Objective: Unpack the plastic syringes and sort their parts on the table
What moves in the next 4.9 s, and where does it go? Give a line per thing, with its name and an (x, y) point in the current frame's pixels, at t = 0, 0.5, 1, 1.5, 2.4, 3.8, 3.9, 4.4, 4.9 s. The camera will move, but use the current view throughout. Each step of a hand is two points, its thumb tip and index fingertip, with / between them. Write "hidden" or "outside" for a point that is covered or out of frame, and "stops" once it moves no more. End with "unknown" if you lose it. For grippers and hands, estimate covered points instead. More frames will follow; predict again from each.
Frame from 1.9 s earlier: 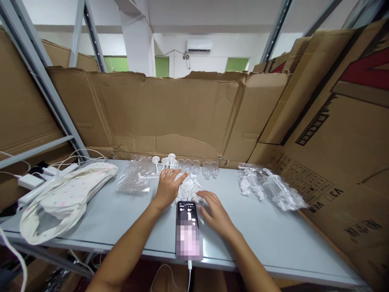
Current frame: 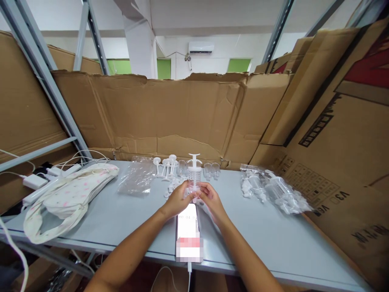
clear syringe barrel: (194, 178) (208, 185) (207, 185) (208, 185) (211, 195) (206, 188) (207, 186) stops
white syringe plunger: (194, 161) (226, 181) (225, 183) (226, 185) (225, 184) (223, 180) (225, 182) stops
left hand: (196, 193)/(196, 183) (194, 193)/(195, 184) (190, 188)/(188, 195) (193, 191)/(192, 188) (199, 198)/(193, 212) (194, 191)/(194, 205) (192, 188)/(195, 206) (193, 189)/(194, 203) (194, 193)/(192, 192)
right hand: (199, 191)/(198, 186) (211, 184)/(207, 185) (208, 186)/(207, 189) (206, 188)/(205, 189) (215, 198)/(207, 186) (209, 189)/(206, 189) (210, 190)/(206, 186) stops

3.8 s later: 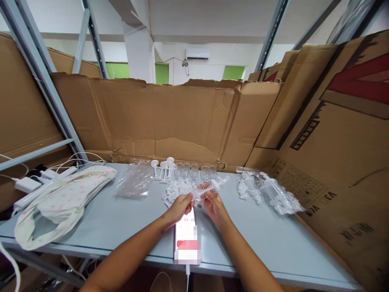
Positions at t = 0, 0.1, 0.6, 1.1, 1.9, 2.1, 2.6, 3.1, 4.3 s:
clear syringe barrel: (204, 190) (205, 188) (205, 189) (207, 187) (208, 188) (208, 188) (213, 185) (207, 194) (193, 203)
white syringe plunger: (220, 182) (222, 184) (222, 184) (223, 184) (224, 185) (223, 184) (230, 185) (217, 179) (166, 175)
left hand: (192, 193)/(192, 208) (189, 190)/(192, 208) (190, 191)/(192, 205) (191, 195)/(189, 194) (192, 197)/(191, 192) (191, 196)/(190, 199) (180, 188)/(182, 180) (181, 181)/(182, 175) (165, 168)/(171, 170)
right hand: (206, 191)/(203, 191) (207, 192)/(203, 188) (207, 191)/(204, 187) (208, 189)/(205, 187) (207, 191)/(205, 189) (207, 193)/(205, 190) (214, 187)/(213, 186) (207, 193)/(202, 193) (190, 203)/(190, 203)

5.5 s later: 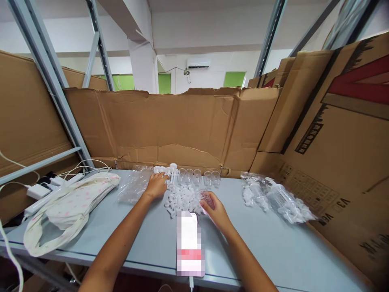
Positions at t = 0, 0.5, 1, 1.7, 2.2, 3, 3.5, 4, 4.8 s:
clear syringe barrel: (206, 201) (229, 177) (225, 177) (219, 177) stops
clear plastic bag: (286, 201) (286, 201) (286, 201) (281, 195) (250, 192) (190, 186) (193, 185) (196, 183) (199, 184)
clear syringe with white plunger: hidden hidden hidden hidden hidden (190, 186) (194, 186) (197, 184) (198, 187)
left hand: (165, 185)/(169, 180) (175, 195)/(178, 191) (177, 194)/(180, 192) (179, 194)/(182, 193) (180, 194)/(183, 194) (170, 181)/(169, 172) (169, 180)/(173, 171) (175, 184)/(173, 183) (174, 184)/(175, 187)
right hand: (201, 201)/(202, 197) (226, 182)/(235, 178) unknown

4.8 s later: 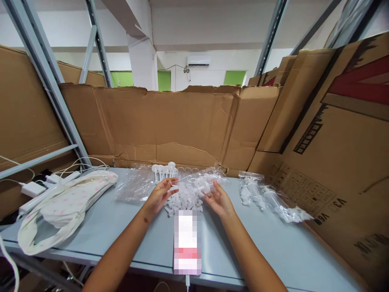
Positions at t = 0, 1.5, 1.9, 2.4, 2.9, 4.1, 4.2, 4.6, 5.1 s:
clear plastic bag: (197, 183) (198, 182) (201, 180) (203, 178) (206, 176) (208, 178) (207, 178) stops
clear syringe with white plunger: (196, 186) (193, 188) (193, 182) (187, 177) (156, 181) (150, 209) (145, 211) stops
left hand: (172, 183)/(172, 186) (182, 193)/(183, 188) (177, 182)/(179, 184) (162, 176)/(164, 176) (132, 195)/(128, 194) (138, 222)/(137, 217) (143, 218)/(144, 214) (178, 182)/(179, 176) (183, 182)/(185, 177)
right hand: (213, 181)/(213, 184) (209, 185)/(206, 186) (218, 183)/(212, 189) (222, 183)/(213, 183) (225, 183)/(218, 181) (225, 183)/(218, 180) (225, 183)/(217, 180) (224, 182)/(217, 179) (219, 180)/(214, 176)

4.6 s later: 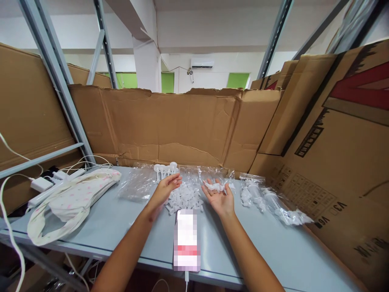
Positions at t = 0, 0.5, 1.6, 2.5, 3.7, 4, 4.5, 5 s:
clear plastic bag: (208, 178) (207, 178) (209, 174) (218, 173) (214, 172) stops
bunch of small white nozzles: (216, 187) (211, 186) (210, 184) (218, 182) (210, 183) (205, 186) (191, 187) (190, 189)
left hand: (180, 180)/(181, 175) (184, 181)/(186, 176) (185, 193)/(189, 186) (182, 194)/(187, 189) (186, 184)/(184, 177) (187, 185)/(183, 186) (185, 185)/(180, 186) (187, 186)/(184, 185)
right hand: (225, 183)/(218, 180) (220, 180)/(215, 176) (216, 182)/(216, 172) (225, 179)/(226, 171) (221, 181)/(219, 170) (218, 182)/(218, 170) (216, 185)/(214, 170) (207, 184)/(208, 175)

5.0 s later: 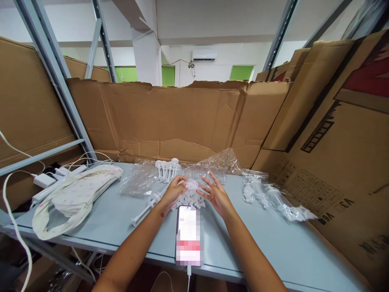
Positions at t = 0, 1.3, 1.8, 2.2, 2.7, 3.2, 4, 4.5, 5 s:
clear plastic bag: (214, 168) (234, 168) (208, 176) (196, 214) (198, 218) (198, 221) (198, 190) (199, 178) (200, 170)
left hand: (189, 183)/(186, 182) (189, 193)/(194, 188) (172, 170)/(181, 169) (181, 175)/(182, 178) (188, 181)/(186, 184) (181, 177)/(180, 185) (184, 181)/(183, 184) (187, 183)/(187, 185) (185, 182)/(185, 182)
right hand: (209, 181)/(211, 171) (231, 176)/(230, 168) (224, 179)/(216, 171) (205, 203)/(195, 199) (209, 181)/(210, 186) (209, 183)/(209, 186) (212, 181)/(212, 184) (212, 180)/(212, 182) (210, 182)/(210, 180)

